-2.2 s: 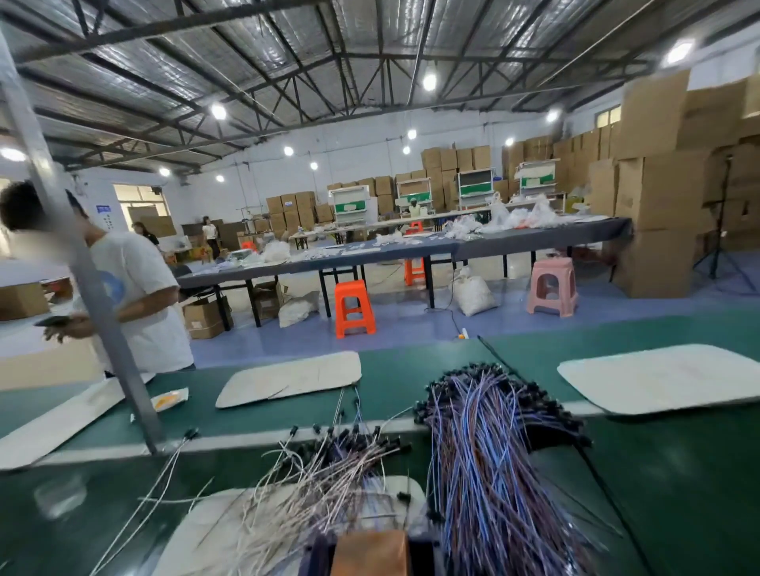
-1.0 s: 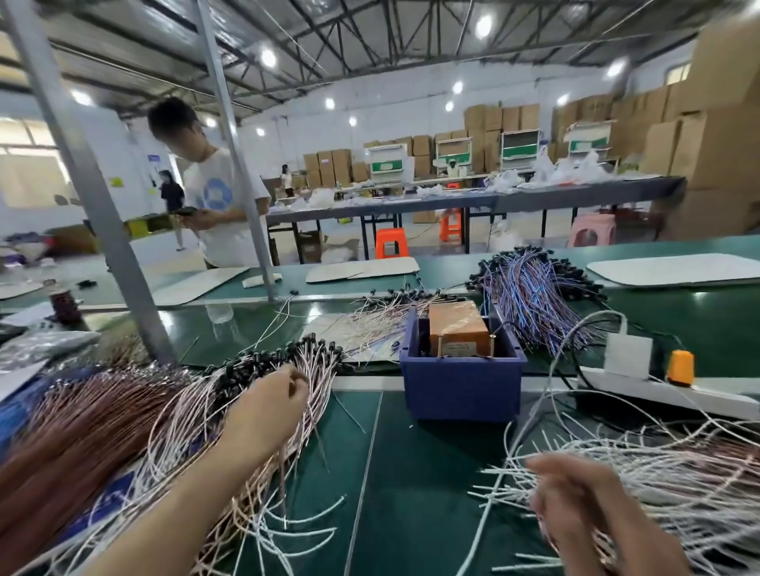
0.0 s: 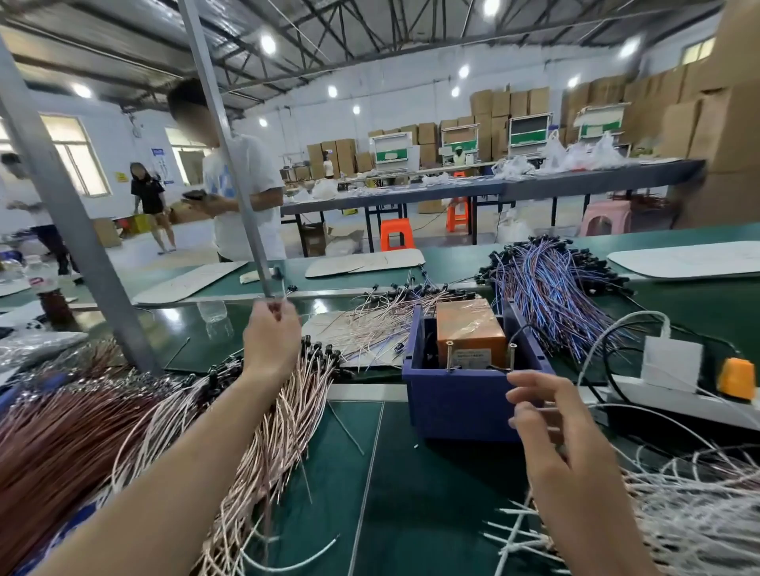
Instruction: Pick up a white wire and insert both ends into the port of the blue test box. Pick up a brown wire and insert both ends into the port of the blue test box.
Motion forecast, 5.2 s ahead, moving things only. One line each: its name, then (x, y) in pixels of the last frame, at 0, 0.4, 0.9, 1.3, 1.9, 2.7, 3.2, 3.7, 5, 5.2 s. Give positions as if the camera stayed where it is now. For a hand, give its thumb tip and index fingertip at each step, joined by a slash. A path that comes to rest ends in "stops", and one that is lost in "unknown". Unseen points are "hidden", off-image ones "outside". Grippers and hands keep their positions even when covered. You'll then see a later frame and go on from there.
white and brown wire with black bulb socket: (271, 410) (466, 293) (489, 495) (470, 398) (476, 421) (485, 420) (485, 448) (496, 467) (481, 489) (482, 490)
left hand: (289, 303)/(291, 308) (467, 318)/(479, 327) (454, 456)/(465, 472) (490, 466)/(508, 483) (431, 341)/(457, 348) (378, 365)/(399, 360) (375, 354)/(386, 355) (401, 348)/(404, 358) (430, 365)/(434, 366) (430, 366)/(434, 365)
right hand: (515, 405)/(501, 383) (496, 331)/(422, 362) (509, 376)/(462, 386) (471, 410)/(440, 398) (462, 430)/(441, 441) (558, 396)/(544, 454) (563, 376)/(530, 399) (571, 373)/(546, 361) (524, 381)/(518, 383) (525, 381)/(520, 381)

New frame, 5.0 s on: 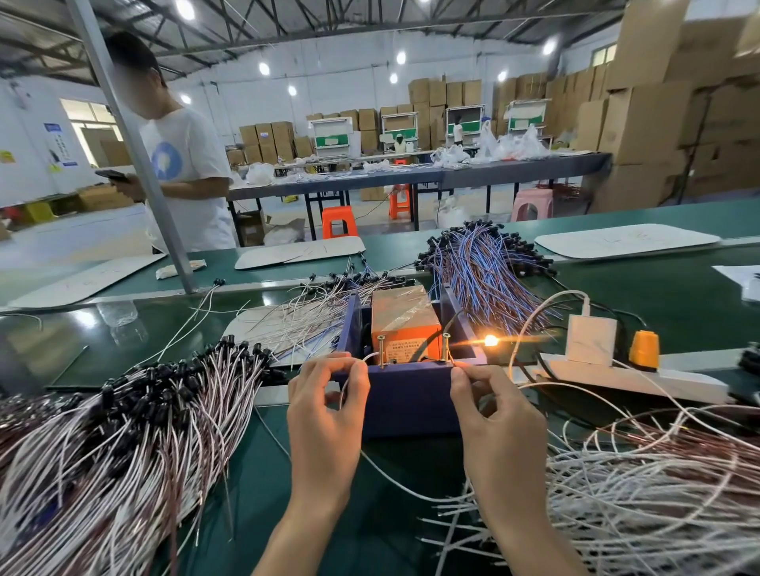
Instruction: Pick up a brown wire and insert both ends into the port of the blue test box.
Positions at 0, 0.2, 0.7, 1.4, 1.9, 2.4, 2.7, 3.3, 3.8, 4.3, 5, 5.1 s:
white and brown wire with black bulb socket: (416, 494) (417, 495) (437, 471) (699, 423) hidden hidden hidden hidden hidden hidden hidden hidden
white and brown wire with black bulb socket: hidden hidden hidden hidden hidden hidden hidden hidden (213, 562) (442, 461) (350, 407) (383, 412)
left hand: (359, 363)/(364, 363) (360, 364)/(364, 363) (305, 359)/(317, 363) (479, 411)/(496, 430) (484, 430)/(501, 441) (208, 452)/(216, 457) (190, 418)/(185, 428) (192, 410)/(175, 413) (422, 414)/(430, 408) (432, 433)/(433, 424) (366, 435)/(370, 429) (355, 407)/(369, 403)
right hand: (458, 372)/(452, 374) (458, 373)/(454, 373) (537, 357)/(507, 330) outside outside (367, 473)/(350, 461) (363, 476)/(349, 475) (367, 461)/(356, 472) (406, 337)/(377, 334) (470, 389)/(451, 387) (436, 427)/(410, 413) (430, 436)/(405, 419)

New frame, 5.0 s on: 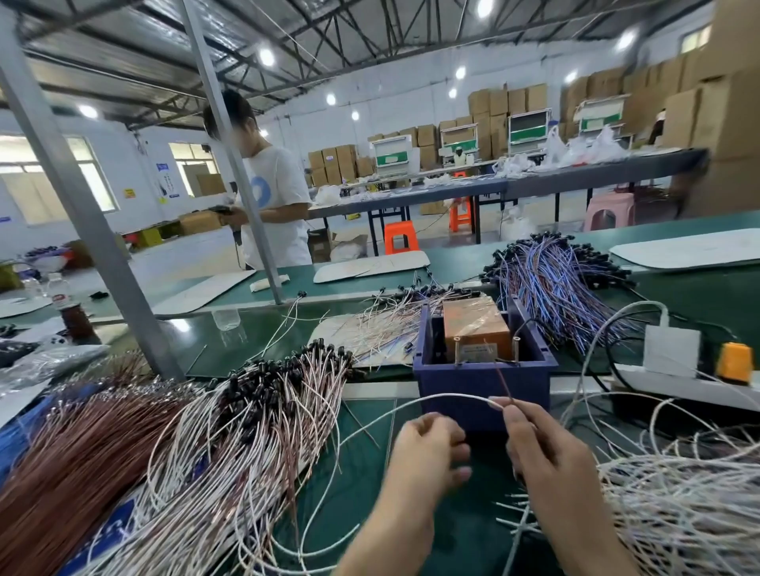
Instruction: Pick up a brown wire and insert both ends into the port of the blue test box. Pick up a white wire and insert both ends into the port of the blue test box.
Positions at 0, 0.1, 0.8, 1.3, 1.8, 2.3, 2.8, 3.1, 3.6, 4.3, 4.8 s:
white and brown wire with black bulb socket: (433, 397) (462, 402) (483, 453) (461, 446) (474, 465) (477, 472) (478, 469) (474, 467) (511, 459) hidden hidden
left hand: (446, 422)/(449, 418) (437, 397)/(448, 395) (423, 398)/(406, 358) (360, 379)/(378, 373) (410, 385)/(434, 404) (417, 383)/(438, 382) (417, 385)/(435, 382) (410, 387)/(430, 386) (400, 384)/(421, 382) (638, 408)/(645, 459) (405, 439)/(406, 475)
right hand: (510, 415)/(487, 402) (506, 421)/(482, 407) (531, 413)/(543, 375) (544, 405)/(535, 382) (549, 403)/(543, 386) (543, 402)/(531, 379) (541, 402)/(526, 381) (542, 403)/(528, 382) (645, 339)/(610, 323) outside (495, 389)/(471, 382)

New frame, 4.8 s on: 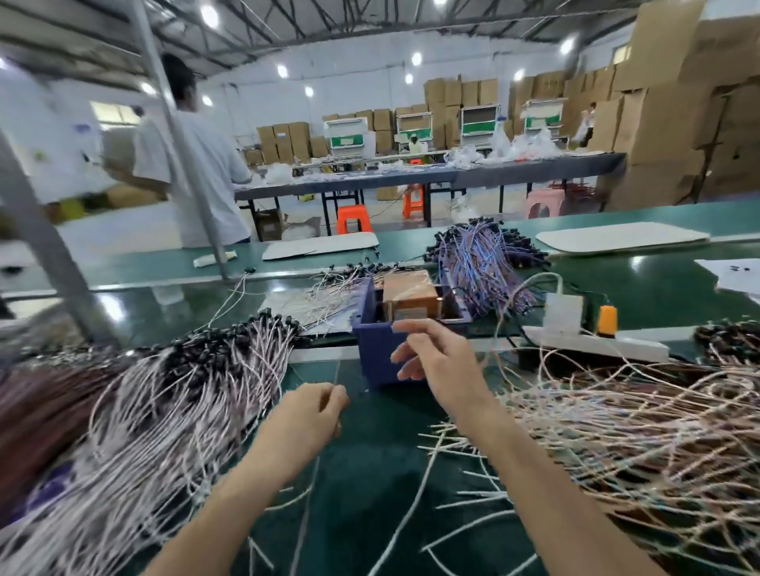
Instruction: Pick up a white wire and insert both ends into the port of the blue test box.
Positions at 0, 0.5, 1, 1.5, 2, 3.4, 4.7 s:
white and brown wire with black bulb socket: hidden hidden (380, 322) (409, 388) (378, 425) (355, 384) (353, 441)
left hand: (339, 385)/(340, 416) (271, 368)/(263, 380) (382, 346)/(372, 358) (378, 382)/(377, 379) (365, 378)/(366, 376) (332, 368)/(356, 353) (369, 434)/(374, 442)
right hand: (415, 337)/(394, 331) (407, 371)/(391, 361) (430, 326)/(396, 324) (481, 325)/(457, 318) (373, 390)/(361, 383) (373, 390)/(367, 399) (358, 400)/(348, 406)

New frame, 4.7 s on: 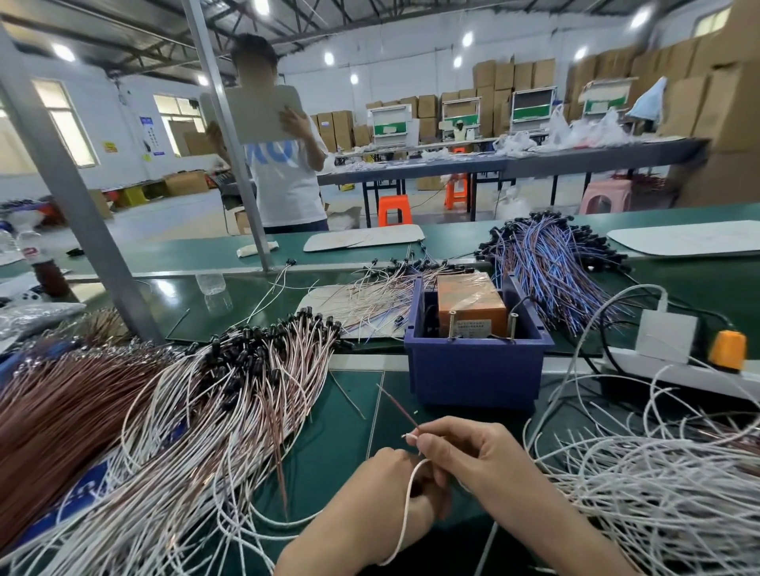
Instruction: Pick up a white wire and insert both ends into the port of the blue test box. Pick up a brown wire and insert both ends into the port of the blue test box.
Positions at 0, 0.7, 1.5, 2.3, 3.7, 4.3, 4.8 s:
white and brown wire with black bulb socket: (410, 487) (430, 457) (471, 396) (468, 396) (638, 411) hidden hidden
left hand: (431, 484)/(430, 483) (433, 408)/(454, 422) (402, 324)/(411, 333) (405, 323)/(414, 333) (506, 390)/(518, 401) (535, 382)/(551, 380) (276, 368)/(273, 378)
right hand: (417, 438)/(405, 443) (454, 401)/(436, 393) (527, 375)/(526, 367) (522, 375)/(514, 357) outside outside (428, 403)/(409, 399)

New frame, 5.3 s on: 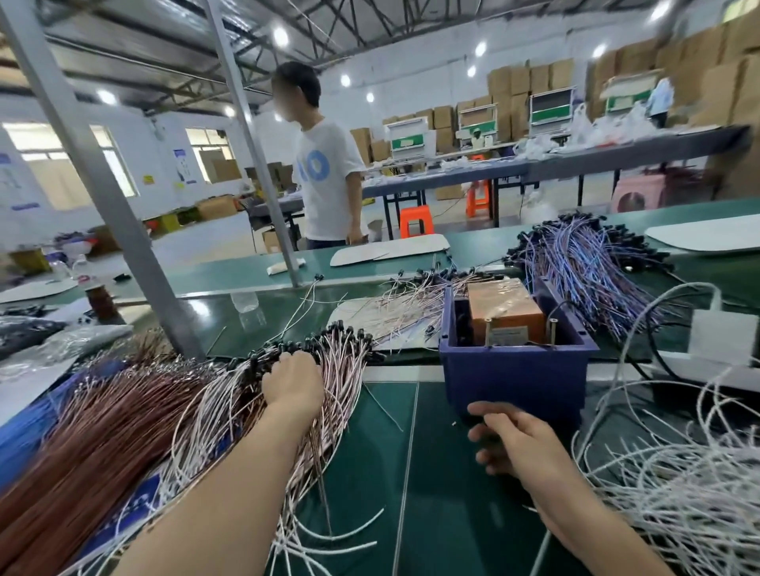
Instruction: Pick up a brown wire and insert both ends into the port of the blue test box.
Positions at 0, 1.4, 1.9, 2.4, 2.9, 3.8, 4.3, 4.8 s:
white and brown wire with black bulb socket: hidden (486, 445) (484, 354) (460, 374) (506, 442) (519, 455) stops
left hand: (311, 366)/(300, 370) (470, 404)/(467, 400) (478, 350)/(475, 347) (385, 323)/(406, 315) (451, 385)/(459, 396) (495, 407)/(492, 432) (501, 407)/(500, 428) (500, 408)/(499, 429)
right hand: (486, 417)/(464, 415) (512, 383)/(485, 387) (506, 391)/(484, 370) (513, 392)/(487, 378) (564, 383)/(560, 362) (574, 389)/(563, 367) stops

